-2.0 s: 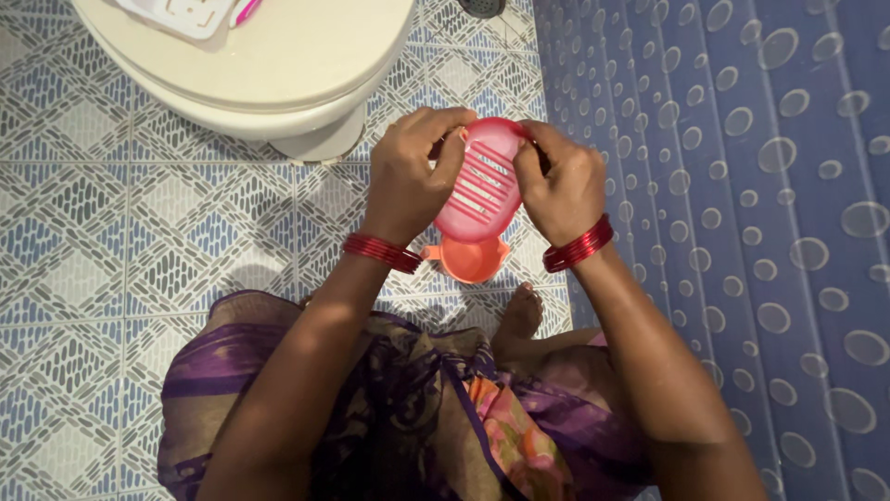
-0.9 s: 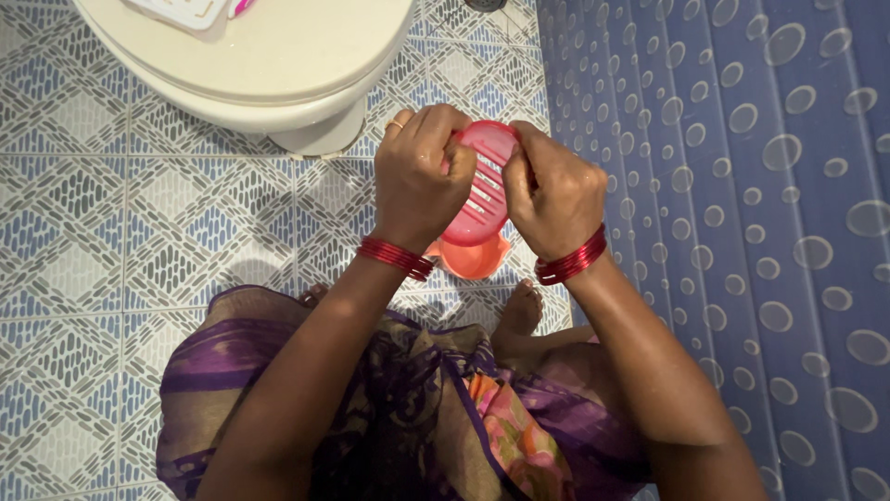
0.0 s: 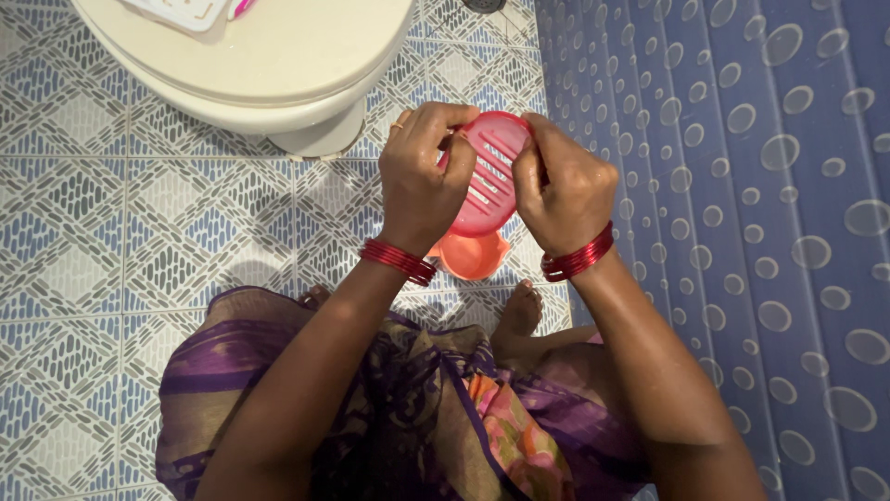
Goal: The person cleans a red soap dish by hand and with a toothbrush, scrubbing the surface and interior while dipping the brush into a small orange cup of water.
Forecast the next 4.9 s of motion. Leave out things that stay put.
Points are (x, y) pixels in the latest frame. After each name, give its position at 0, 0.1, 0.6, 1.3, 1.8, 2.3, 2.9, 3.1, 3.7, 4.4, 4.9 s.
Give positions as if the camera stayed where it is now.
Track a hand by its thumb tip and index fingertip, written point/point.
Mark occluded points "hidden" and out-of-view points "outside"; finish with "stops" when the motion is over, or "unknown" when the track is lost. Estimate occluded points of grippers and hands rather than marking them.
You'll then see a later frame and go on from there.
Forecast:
red soap dish: (487, 173) (487, 170) (489, 178) (486, 137) (489, 139) (492, 159) (494, 162) (481, 142) (460, 143) (389, 199) (405, 176)
orange plastic mug: (471, 252) (471, 252) (471, 252) (471, 252) (471, 252) (471, 252) (471, 252) (471, 252) (481, 241) (437, 234) (476, 253)
left hand: (451, 142)/(469, 117) (450, 144)/(470, 115) (458, 121)/(518, 128) (485, 127)/(479, 90) (488, 130)/(478, 91) (488, 139)/(501, 115) (485, 138)/(504, 117) (458, 124)/(484, 97) (448, 130)/(449, 102) (370, 187)/(368, 183) (380, 167)/(375, 165)
right hand: (531, 141)/(527, 115) (534, 139)/(528, 114) (521, 127)/(518, 103) (500, 166)/(501, 156) (508, 160)/(508, 149) (528, 140)/(532, 131) (529, 137)/(534, 129) (530, 143)/(523, 140) (478, 278)/(476, 265) (434, 243)/(453, 239) (468, 272)/(473, 272)

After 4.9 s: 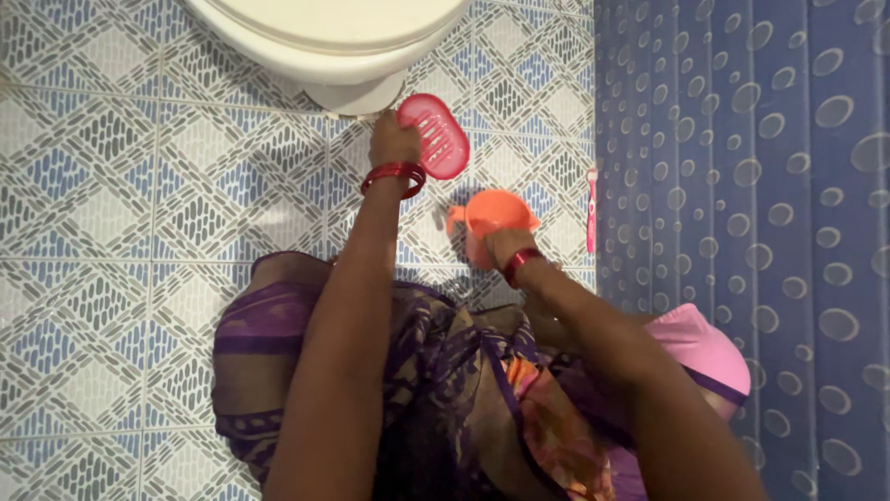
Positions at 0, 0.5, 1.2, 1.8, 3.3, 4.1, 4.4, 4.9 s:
red soap dish: (434, 136) (524, 148) (480, 156) (435, 125) (545, 87) (538, 80) (546, 87) (562, 101)
orange plastic mug: (498, 223) (498, 246) (498, 246) (500, 245) (521, 239) stops
left hand: (409, 125)/(403, 123) (502, 144)/(504, 125) (463, 127)/(469, 116) (410, 84)/(402, 89) (527, 121)/(534, 95) (537, 132)/(544, 98) (539, 139)/(548, 111) (545, 151)/(561, 109)
right hand: (487, 242)/(491, 242) (510, 166)/(508, 152) (503, 233)/(504, 236) (516, 219)/(512, 220) (591, 96)/(585, 76) (576, 119)/(565, 100) (594, 126)/(579, 104) (597, 118)/(603, 86)

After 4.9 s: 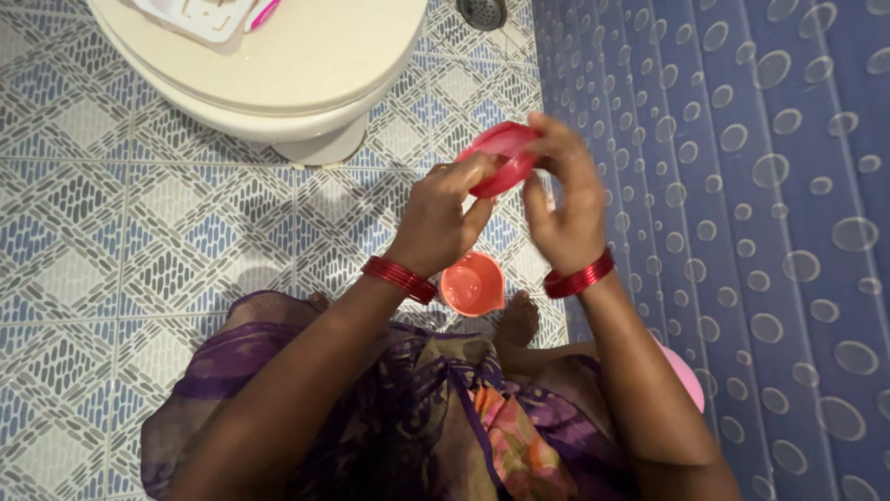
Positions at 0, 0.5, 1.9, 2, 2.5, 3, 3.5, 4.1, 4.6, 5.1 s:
red soap dish: (498, 159) (502, 160) (504, 151) (503, 149) (503, 144) (494, 163) (499, 164) (473, 183) (460, 160) (464, 165)
left hand: (489, 202)/(498, 165) (490, 199)/(498, 162) (495, 197)/(492, 166) (496, 196)/(495, 166) (496, 193)/(499, 169) (472, 158)/(486, 157) (466, 147)/(477, 145) (446, 130)/(493, 113) (425, 109)/(470, 85) (441, 118)/(478, 98)
right hand: (529, 171)/(529, 145) (518, 180)/(538, 138) (560, 174)/(550, 148) (549, 184)/(538, 157) (526, 192)/(509, 170) (479, 192)/(515, 125) (533, 143)/(529, 122) (484, 204)/(479, 164) (479, 222)/(460, 198) (466, 244)/(442, 204)

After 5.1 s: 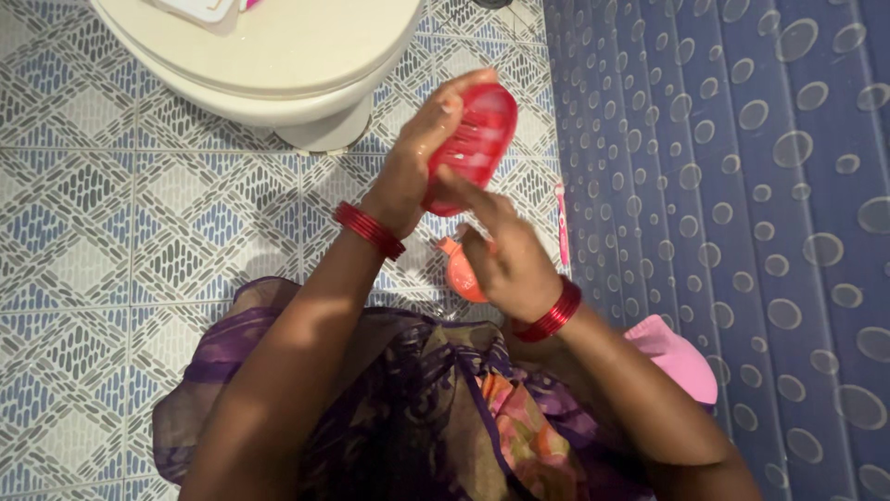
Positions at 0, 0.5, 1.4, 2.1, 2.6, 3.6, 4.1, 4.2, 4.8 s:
red soap dish: (471, 146) (476, 142) (503, 147) (503, 158) (478, 198) (492, 192) (515, 153) (508, 144) (502, 155)
left hand: (446, 95)/(487, 75) (466, 106)/(493, 70) (491, 133)/(510, 102) (489, 130)/(516, 121) (485, 137)/(506, 168) (481, 135)/(506, 145) (505, 144)/(508, 110) (498, 142)/(499, 97) (488, 147)/(493, 106)
right hand: (474, 229)/(448, 187) (460, 230)/(447, 198) (461, 214)/(459, 209) (521, 175)/(515, 163) (496, 193)/(486, 180) (533, 152)/(533, 141) (511, 160)/(506, 153) (498, 171)/(491, 160) (499, 169)/(496, 161)

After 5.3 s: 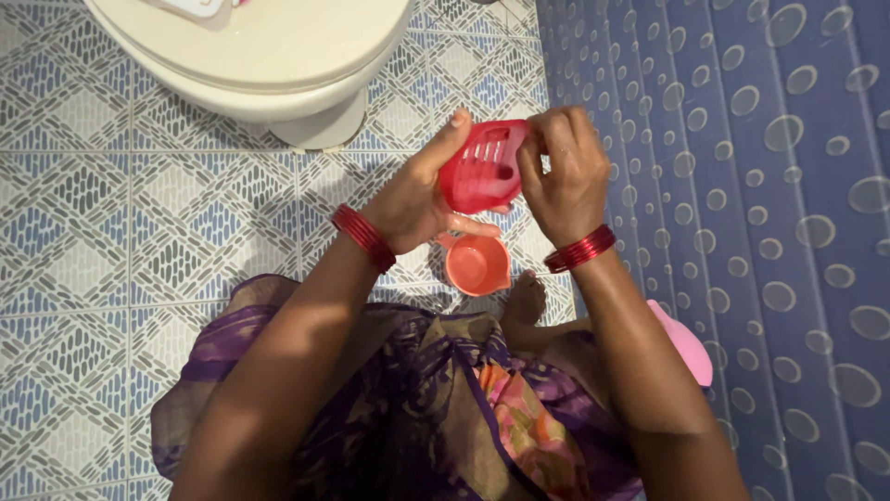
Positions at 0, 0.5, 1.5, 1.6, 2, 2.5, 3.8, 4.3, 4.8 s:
red soap dish: (485, 166) (492, 168) (497, 162) (499, 155) (460, 132) (397, 168) (511, 160) (445, 163) (387, 203)
orange plastic mug: (477, 264) (477, 264) (477, 264) (477, 264) (486, 258) (477, 266) (492, 251) (491, 256) (419, 244)
left hand: (453, 119)/(504, 135) (477, 145)/(512, 129) (482, 150)/(509, 119) (478, 151)/(505, 113) (448, 110)/(468, 79) (397, 144)/(405, 135) (499, 181)/(527, 149) (428, 156)/(434, 140) (370, 184)/(371, 177)
right hand: (531, 137)/(534, 130) (535, 133)/(535, 122) (545, 126)/(549, 120) (543, 127)/(544, 125) (452, 268)/(457, 266) (457, 264)/(481, 260) (490, 165)/(482, 165) (472, 288)/(487, 290) (411, 251)/(438, 248)

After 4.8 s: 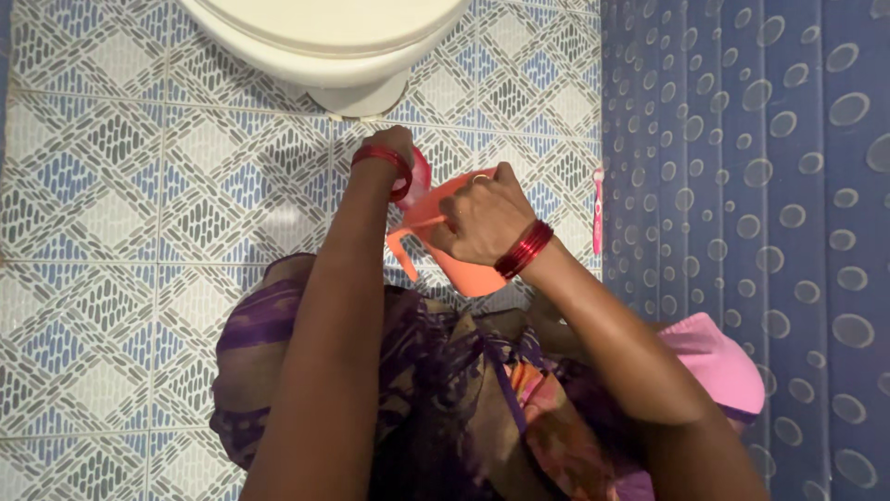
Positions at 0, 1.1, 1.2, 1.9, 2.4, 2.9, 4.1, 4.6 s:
red soap dish: (414, 177) (516, 124) (520, 123) (541, 87) (551, 119) (556, 113) (534, 126) (537, 124)
orange plastic mug: (456, 234) (546, 234) stops
left hand: (399, 155)/(399, 148) (495, 103)/(504, 117) (504, 118)/(511, 125) (523, 144)/(522, 110) (533, 169)/(522, 147) (532, 168)/(524, 147) (532, 170)/(527, 123) (537, 165)/(534, 122)
right hand: (441, 235)/(469, 233) (566, 113)/(548, 97) (564, 96)/(556, 73) (578, 130)/(572, 84) (595, 128)/(594, 110) (567, 148)/(561, 133) (555, 134)/(559, 94) (579, 119)/(578, 84)

